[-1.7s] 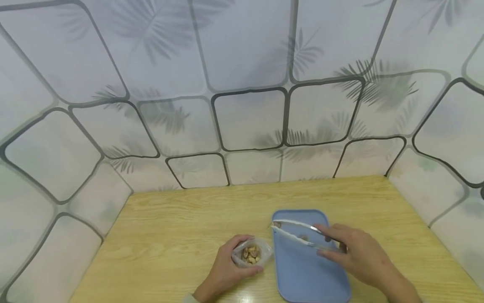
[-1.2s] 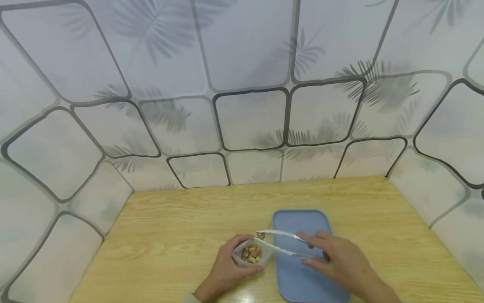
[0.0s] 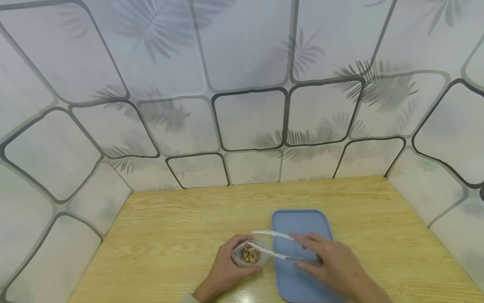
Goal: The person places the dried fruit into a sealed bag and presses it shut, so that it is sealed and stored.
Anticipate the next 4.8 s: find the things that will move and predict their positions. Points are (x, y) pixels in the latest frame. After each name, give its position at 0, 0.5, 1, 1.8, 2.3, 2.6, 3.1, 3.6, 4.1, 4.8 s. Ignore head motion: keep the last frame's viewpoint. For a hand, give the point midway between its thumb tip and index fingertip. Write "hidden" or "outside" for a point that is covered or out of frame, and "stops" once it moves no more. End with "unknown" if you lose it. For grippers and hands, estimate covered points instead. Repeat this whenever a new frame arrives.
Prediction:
metal tongs with white tips: (292, 248) (310, 238) (331, 244) (342, 252) (337, 249) (324, 250) (303, 250) (288, 254) (285, 251) (329, 224)
brown dried fruit piece: (304, 239) (304, 239) (304, 239) (304, 239) (298, 236) (284, 236) (263, 242) (250, 248) hidden hidden
right hand: (293, 249) (309, 240) (330, 246) (342, 254) (337, 252) (326, 252) (305, 250) (289, 255) (288, 252) (326, 225)

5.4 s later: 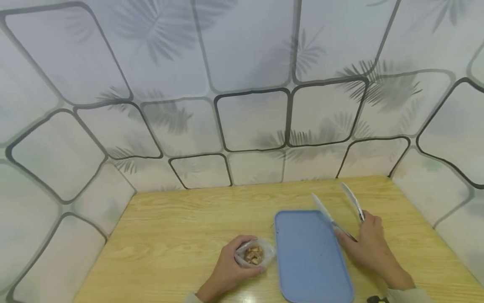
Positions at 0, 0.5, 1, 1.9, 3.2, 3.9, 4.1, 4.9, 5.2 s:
metal tongs with white tips: (349, 223) (353, 225) (353, 226) (358, 228) stops
clear zip bag of dried fruit: (255, 254) (255, 254) (254, 254) (259, 248) (272, 248) (284, 240) (288, 236) (285, 250) (283, 243)
left hand: (261, 254) (262, 254) (261, 253) (264, 241) (266, 241) (268, 248) (269, 249) (274, 280) (270, 243)
right hand: (349, 220) (354, 224) (353, 217) (287, 242) (296, 234) (307, 220) (313, 215) (308, 219) (304, 224)

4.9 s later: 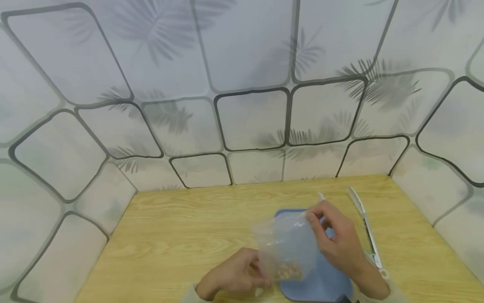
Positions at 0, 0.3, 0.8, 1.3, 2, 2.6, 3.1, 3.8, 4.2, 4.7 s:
clear zip bag of dried fruit: (284, 248) (283, 242) (283, 244) (273, 247) (268, 247) (273, 252) (275, 254) (275, 259) stops
left hand: (273, 278) (269, 241) (256, 233) (247, 230) (240, 223) (248, 229) (254, 236) (254, 239) (259, 242) (262, 244)
right hand: (307, 217) (303, 222) (304, 222) (296, 254) (292, 269) (287, 239) (295, 234) (302, 241) (292, 240) (287, 242)

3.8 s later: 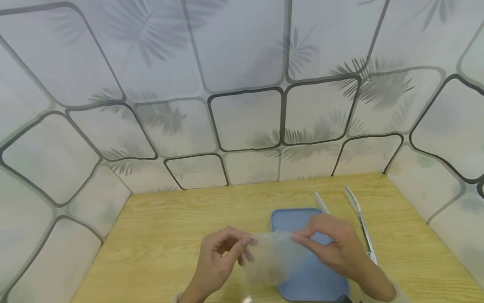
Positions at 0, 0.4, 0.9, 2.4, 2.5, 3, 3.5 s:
clear zip bag of dried fruit: (271, 259) (270, 260) (270, 262) (269, 269) (270, 271) (276, 294) hidden
left hand: (249, 240) (254, 243) (257, 244) (268, 258) (269, 260) (256, 286) unknown
right hand: (297, 241) (287, 240) (282, 242) (271, 257) (271, 258) (292, 278) unknown

